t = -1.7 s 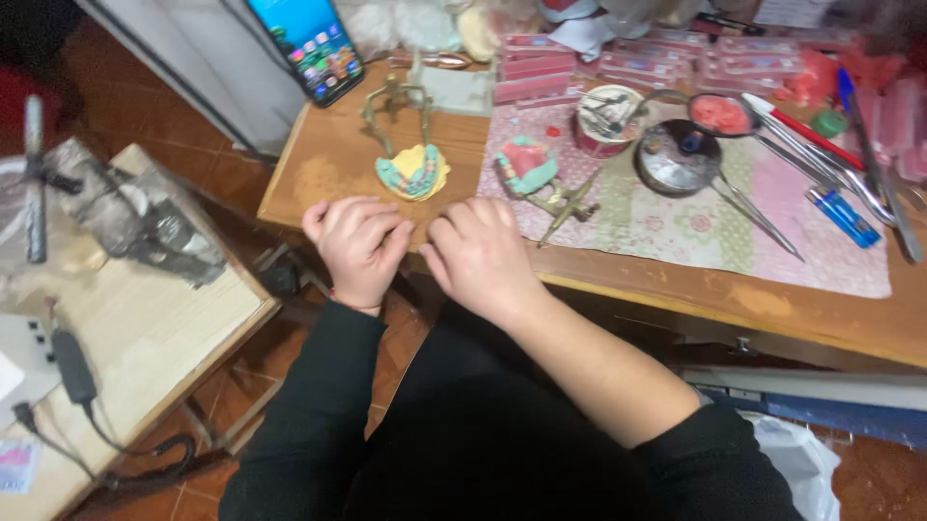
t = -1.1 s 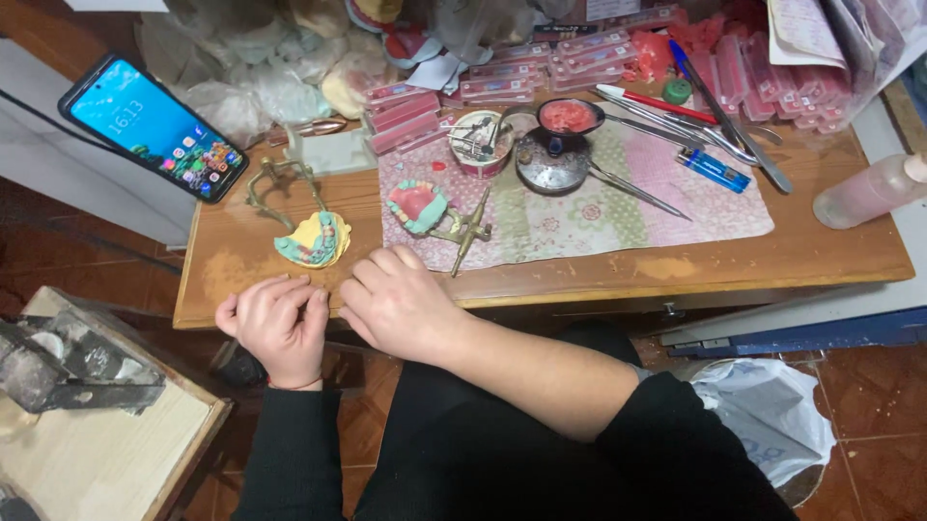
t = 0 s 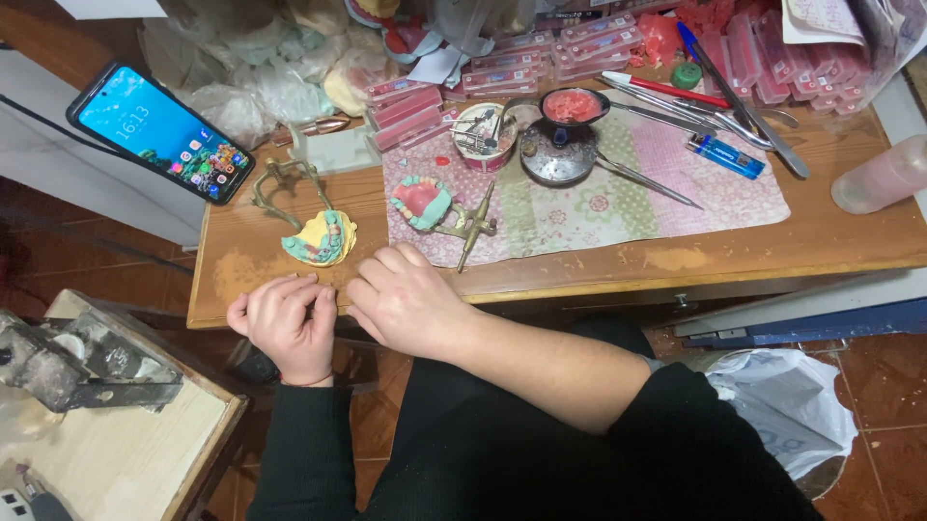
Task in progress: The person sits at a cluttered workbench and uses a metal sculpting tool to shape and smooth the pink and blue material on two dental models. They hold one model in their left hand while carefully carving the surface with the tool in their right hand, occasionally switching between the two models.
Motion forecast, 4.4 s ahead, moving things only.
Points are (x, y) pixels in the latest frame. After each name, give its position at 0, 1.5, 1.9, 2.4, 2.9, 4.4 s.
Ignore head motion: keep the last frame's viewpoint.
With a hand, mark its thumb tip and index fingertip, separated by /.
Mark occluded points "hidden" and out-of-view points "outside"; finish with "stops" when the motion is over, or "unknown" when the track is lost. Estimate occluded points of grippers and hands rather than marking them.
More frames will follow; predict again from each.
right hand: (354, 311)/(362, 298) (589, 210)/(586, 213) (571, 215)/(573, 214) (573, 216)/(574, 216) stops

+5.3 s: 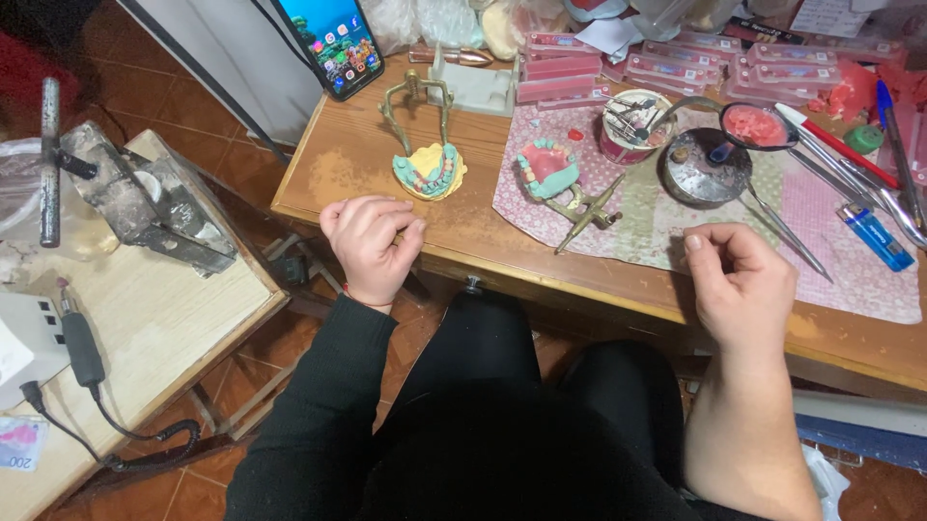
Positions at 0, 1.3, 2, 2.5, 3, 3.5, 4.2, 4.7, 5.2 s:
yellow and teal dental model on brass frame: (427, 166) (427, 166) (427, 166) (427, 166) (427, 166) (428, 165) (415, 151) stops
pink and teal dental model on brass hinge: (547, 169) (547, 169) (547, 169) (547, 169) (547, 169) (547, 169) (547, 169) (550, 162) (562, 217)
left hand: (422, 218)/(411, 224) (424, 216)/(413, 224) (423, 216)/(412, 223) (423, 215)/(412, 223) (431, 218)/(379, 177) (451, 204)/(384, 124) (511, 202)/(458, 110) (549, 212)/(508, 90) (546, 261)/(510, 159)
right hand: (695, 238)/(695, 236) (692, 239)/(694, 237) (694, 240)/(694, 238) (693, 238)/(693, 236) (693, 238)/(693, 236) (694, 239)/(693, 238) (672, 236)/(678, 231) (594, 222)/(619, 219) (648, 203)/(654, 194)

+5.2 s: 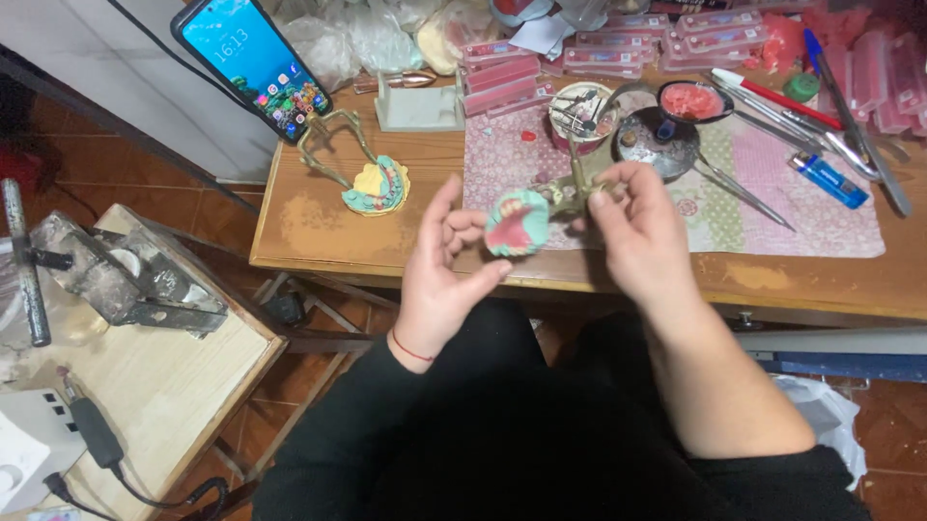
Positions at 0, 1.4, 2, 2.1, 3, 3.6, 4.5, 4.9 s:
pink and teal dental model on brass hinge: (517, 224) (518, 234) (538, 221) (540, 223) (511, 211) (494, 211) (530, 201) (536, 197)
metal sculpting tool: (747, 195) (736, 197) (751, 230) (752, 205) (728, 177) (716, 186) stops
left hand: (509, 271)/(454, 181) (539, 300)/(532, 197) (548, 282)/(550, 182) (546, 282)/(554, 182) (525, 273)/(543, 183) (510, 261)/(527, 186) (543, 231)/(521, 162) (544, 220)/(519, 159)
right hand: (595, 195)/(600, 185) (744, 216)/(762, 215) (737, 225)/(747, 209) (735, 209)/(733, 204) (734, 165)/(725, 178) (722, 180)/(716, 194) stops

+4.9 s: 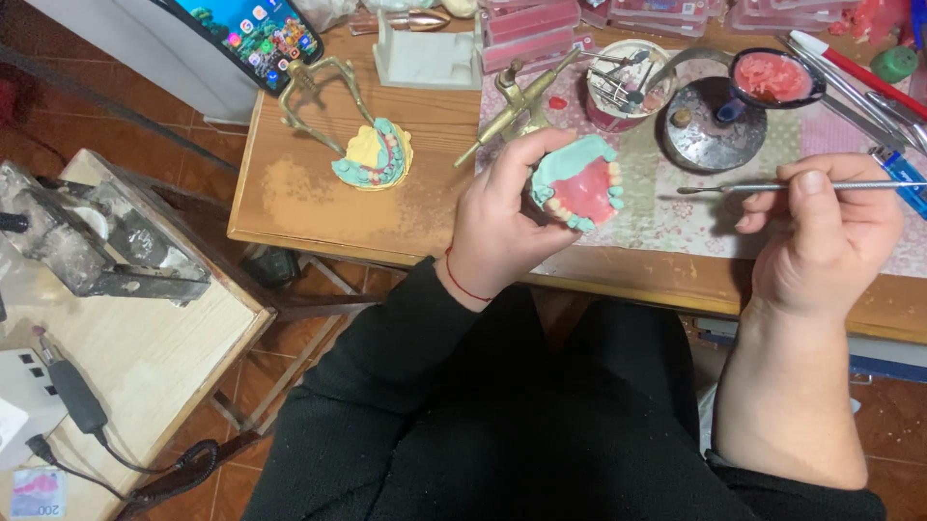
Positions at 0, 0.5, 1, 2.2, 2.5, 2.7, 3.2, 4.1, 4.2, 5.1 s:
pink and teal dental model on brass hinge: (578, 184) (573, 176) (566, 165) (559, 177) (559, 179) (561, 180) (567, 186) (573, 201) (573, 201) (584, 198)
metal sculpting tool: (797, 187) (793, 193) (787, 227) (771, 220) (793, 180) (824, 162) (842, 160) (883, 145) (883, 145) (746, 222)
left hand: (583, 211)/(563, 136) (588, 202)/(552, 132) (588, 198)/(549, 119) (577, 224)/(566, 122) (579, 224)/(568, 124) (577, 222)/(568, 124) (590, 248)/(570, 129) (592, 234)/(574, 149) (594, 236)/(577, 150) (599, 230)/(592, 144)
right hand: (812, 177)/(794, 195) (824, 186)/(792, 207) (791, 233)/(771, 219) (757, 229)/(754, 214) (812, 181)/(795, 194) (845, 167)/(826, 164) (864, 156)/(832, 150) outside/(879, 143) outside/(877, 151) (781, 215)/(744, 217)

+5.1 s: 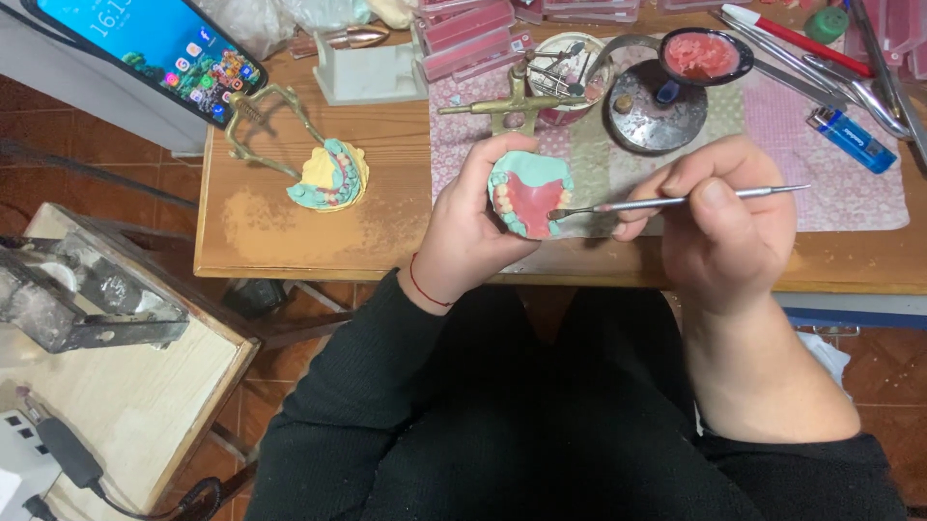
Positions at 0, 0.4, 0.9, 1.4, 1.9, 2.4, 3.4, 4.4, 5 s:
pink and teal dental model on brass hinge: (530, 194) (530, 193) (524, 192) (524, 193) (519, 193) (520, 192) (517, 192) stops
metal sculpting tool: (681, 201) (685, 214) (808, 97) (811, 114) (676, 213) (650, 279) (798, 164) (774, 118) (803, 104)
left hand: (550, 224)/(528, 141) (549, 222)/(526, 140) (549, 221)/(520, 146) (553, 221)/(516, 150) (546, 222)/(510, 151) (549, 226)/(514, 149) (549, 223)/(507, 148) stops
right hand: (710, 190)/(680, 196) (704, 208)/(690, 203) (866, 86)/(809, 104) (863, 101)/(806, 118) (703, 205)/(666, 213) (648, 274)/(635, 260) (852, 155)/(786, 167) (811, 100)/(757, 104) (847, 95)/(789, 108)

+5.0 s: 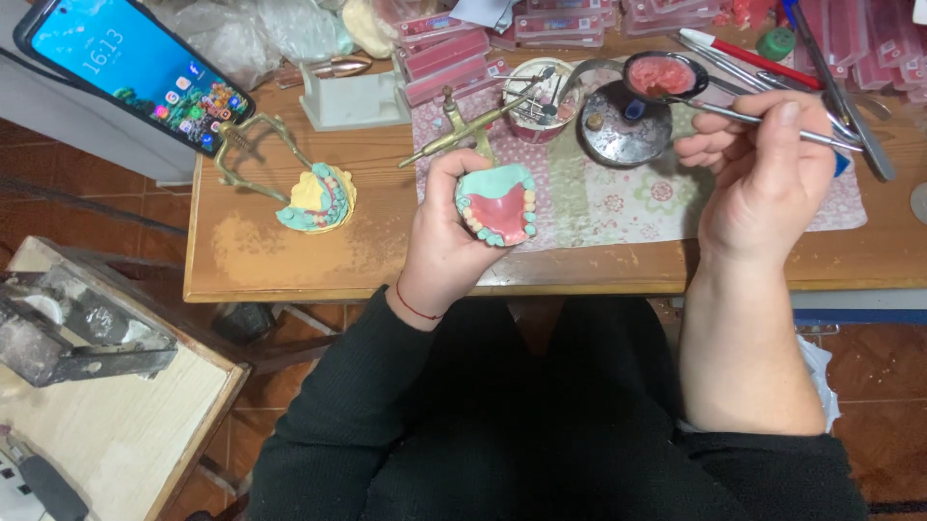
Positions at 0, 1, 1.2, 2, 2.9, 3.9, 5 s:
metal sculpting tool: (756, 122) (613, 299) (617, 295) (631, 268) (647, 252) (616, 248) (627, 257)
right hand: (793, 112)/(745, 125) (608, 295)/(596, 276) (612, 296)/(601, 276) (636, 264)/(620, 251) (665, 261)/(635, 237) (604, 239)/(591, 229) (618, 251)/(610, 237)

